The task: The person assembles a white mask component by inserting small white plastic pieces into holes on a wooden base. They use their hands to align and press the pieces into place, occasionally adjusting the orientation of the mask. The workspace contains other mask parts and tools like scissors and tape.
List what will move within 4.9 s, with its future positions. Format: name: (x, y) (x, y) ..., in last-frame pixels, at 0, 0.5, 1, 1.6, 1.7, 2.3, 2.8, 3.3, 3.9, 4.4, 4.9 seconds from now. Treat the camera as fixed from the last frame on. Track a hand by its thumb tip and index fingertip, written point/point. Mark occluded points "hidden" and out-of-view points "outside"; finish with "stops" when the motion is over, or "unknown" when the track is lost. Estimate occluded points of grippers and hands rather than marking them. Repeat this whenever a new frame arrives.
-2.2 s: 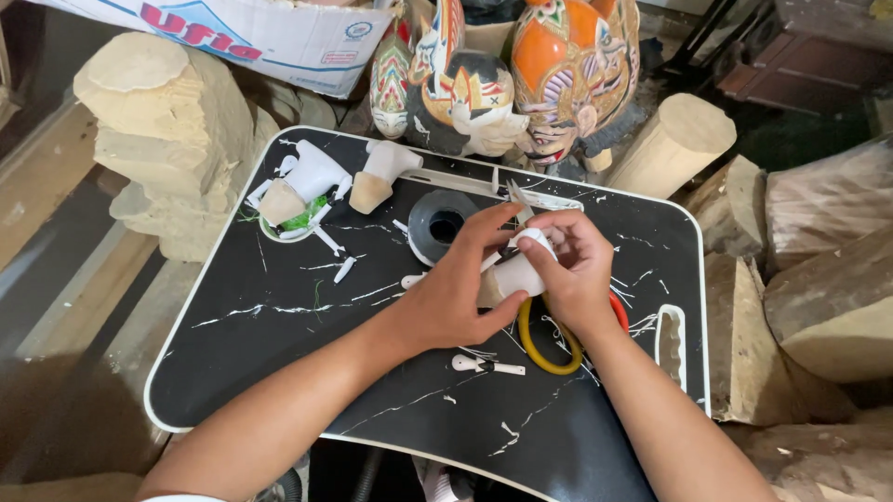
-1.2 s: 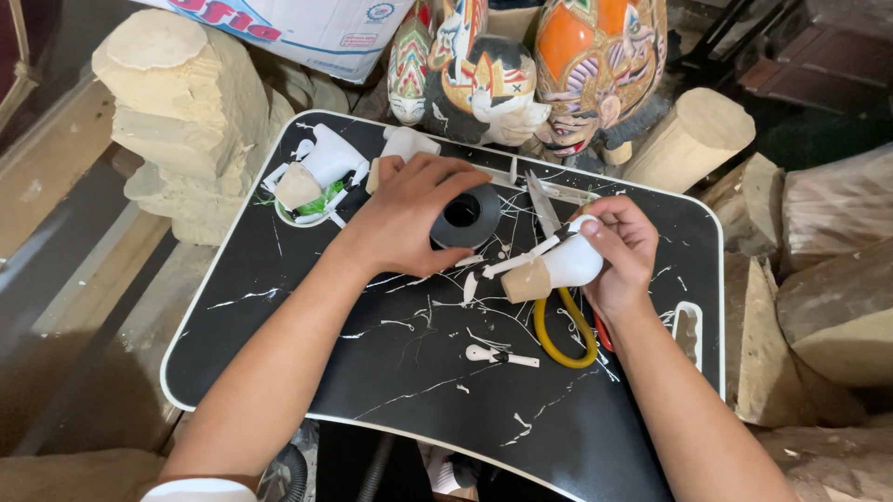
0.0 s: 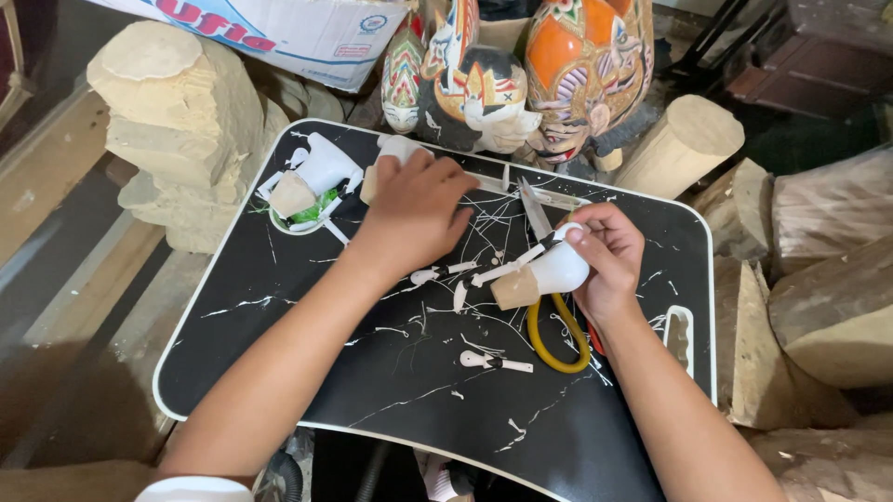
white wooden puppet torso with jointed arm: (548, 273) (546, 274) (545, 275) (538, 277) (534, 277) (531, 277) (530, 276) stops
dark grey thread spool: (406, 203) (391, 217) stops
left hand: (467, 217)/(472, 187) (471, 196)/(473, 208) (484, 188)/(478, 203) (497, 206)/(501, 199) (498, 207)/(500, 203) (501, 216)/(502, 216) (501, 221)/(504, 217) (496, 217)/(497, 213) (503, 218)/(506, 213) stops
right hand: (571, 237)/(572, 220) (569, 237)/(569, 221) (566, 235)/(567, 221) (556, 238)/(561, 225) (548, 240)/(555, 227) (543, 239)/(550, 227) (545, 238)/(553, 226) (540, 240)/(548, 228) (535, 241)/(543, 228) stops

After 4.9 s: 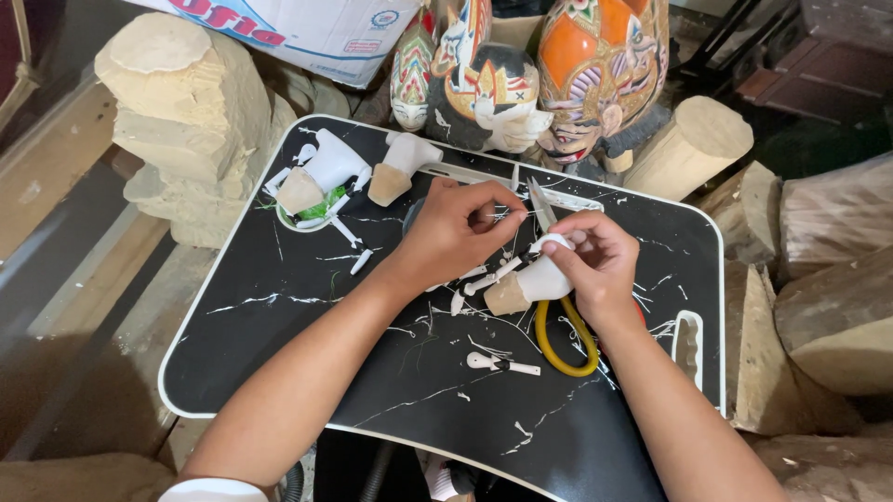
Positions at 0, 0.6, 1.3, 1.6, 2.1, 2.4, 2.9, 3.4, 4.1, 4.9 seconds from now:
left hand: (518, 219)/(520, 214) (520, 220)/(522, 216) (522, 225)/(523, 220) (524, 216)/(526, 214) (369, 124)/(380, 117) (326, 145)/(338, 140) (334, 208)/(340, 203) (514, 212)/(516, 208) (528, 229)/(531, 213) (532, 230)/(539, 218)

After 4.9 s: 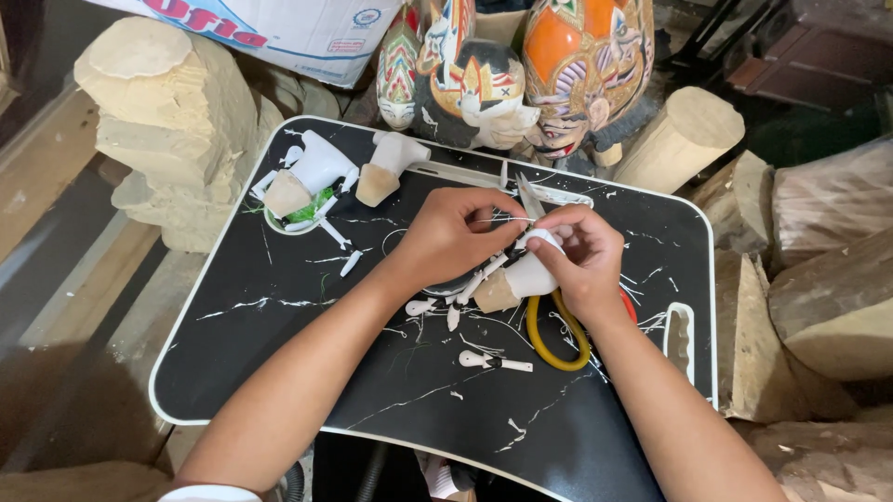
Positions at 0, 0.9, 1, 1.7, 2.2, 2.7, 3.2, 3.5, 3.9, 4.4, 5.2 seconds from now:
thin white thread: (513, 219) (514, 221) (514, 220) (509, 224) (511, 228) (511, 227) (515, 225) (520, 227) (524, 225) (506, 204) (482, 187)
left hand: (518, 228)/(525, 216) (508, 221)/(516, 215) (509, 224)/(514, 216) (515, 227)/(511, 219) (516, 231)/(515, 224) (517, 231)/(516, 223) (520, 227)/(518, 221) (524, 227)/(528, 214) (528, 234)/(536, 215) (511, 213)/(515, 201) (457, 160)/(463, 163)

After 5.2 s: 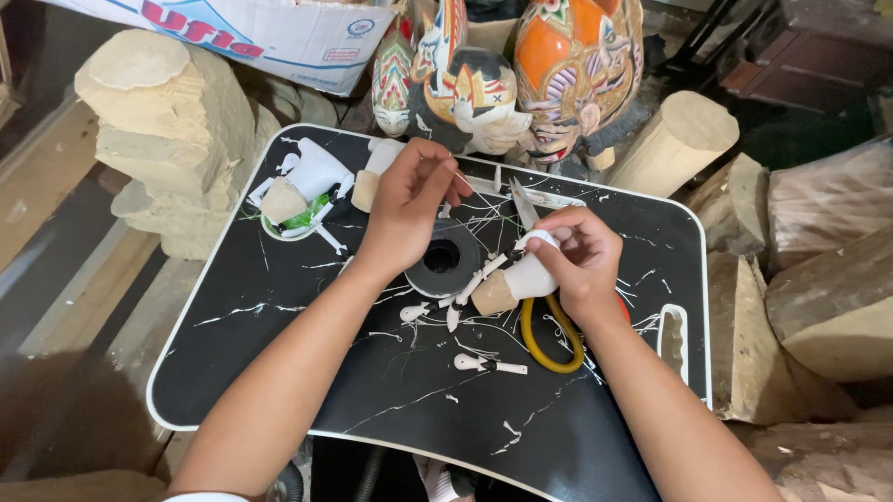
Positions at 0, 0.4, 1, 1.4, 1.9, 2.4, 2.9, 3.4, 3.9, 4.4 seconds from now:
thin white thread: (474, 191) (464, 202) (453, 250) (445, 285) (449, 282) (474, 265) (499, 248) (485, 258) (479, 247) (485, 248)
left hand: (449, 165)/(455, 168) (447, 183)/(458, 191) (422, 249)/(426, 258) (414, 292)/(411, 303) (433, 274)/(415, 262) (534, 249)/(502, 258) (491, 261)/(484, 267) (475, 283)/(465, 285) (465, 280)/(476, 236) (532, 255)/(498, 258)

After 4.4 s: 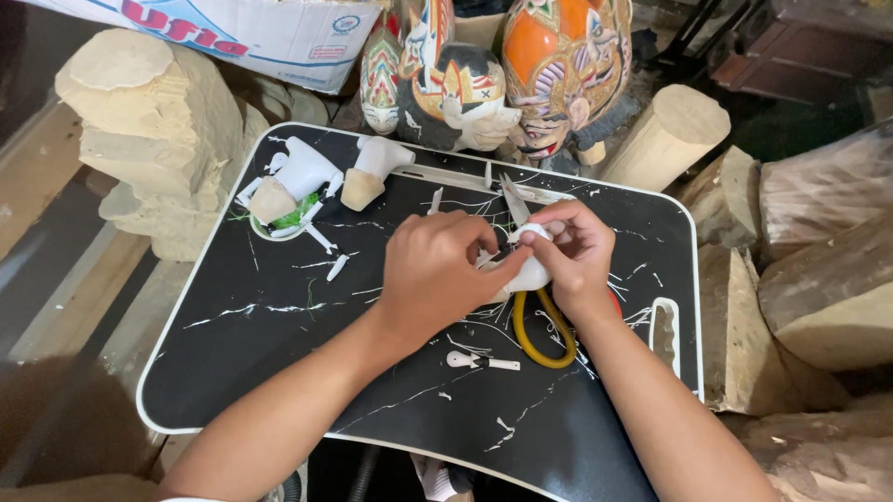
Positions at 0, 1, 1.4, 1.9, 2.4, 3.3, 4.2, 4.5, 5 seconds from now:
white wooden puppet torso with jointed arm: (526, 272) (528, 266) (544, 263) (567, 266) (557, 276) (563, 276) (537, 268) (537, 260) (537, 255)
thin white thread: (476, 243) (490, 245) (488, 248) (496, 262) (482, 277) hidden hidden hidden hidden
left hand: (523, 250)/(489, 254) (476, 258)/(468, 257) (478, 257)/(473, 260) (481, 286)/(476, 283) (459, 308)/(456, 304) (515, 295)/(525, 207) (540, 306)/(541, 213) (532, 295)/(540, 224) (526, 289)/(535, 229)
right hand: (528, 233)/(536, 223) (545, 225)/(549, 213) (564, 222)/(562, 205) (593, 227)/(595, 205) (561, 243)/(570, 227) (544, 267)/(554, 247) (513, 255)/(516, 251) (575, 234)/(567, 219) (548, 273)/(556, 226)

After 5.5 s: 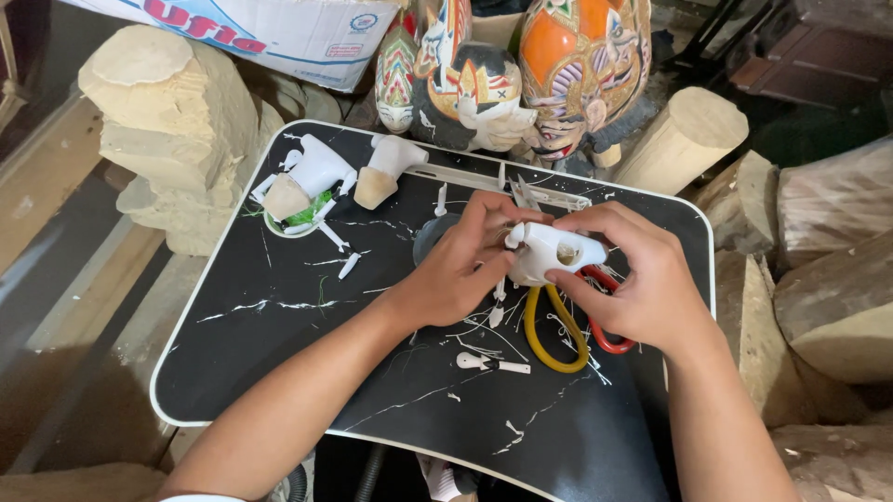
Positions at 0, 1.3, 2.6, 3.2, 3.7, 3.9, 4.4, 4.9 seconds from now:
left hand: (514, 250)/(523, 222) (514, 225)/(517, 222) (503, 222)/(508, 219) (507, 219)/(513, 218) (503, 228)/(513, 227) (512, 233)/(524, 207) (513, 237)/(528, 221) (517, 240)/(531, 226)
right hand: (551, 271)/(558, 230) (557, 263)/(563, 226) (557, 262)/(562, 227) (551, 264)/(558, 227) (552, 265)/(558, 226) (552, 265)/(557, 224) (559, 262)/(563, 237) (568, 254)/(560, 250)

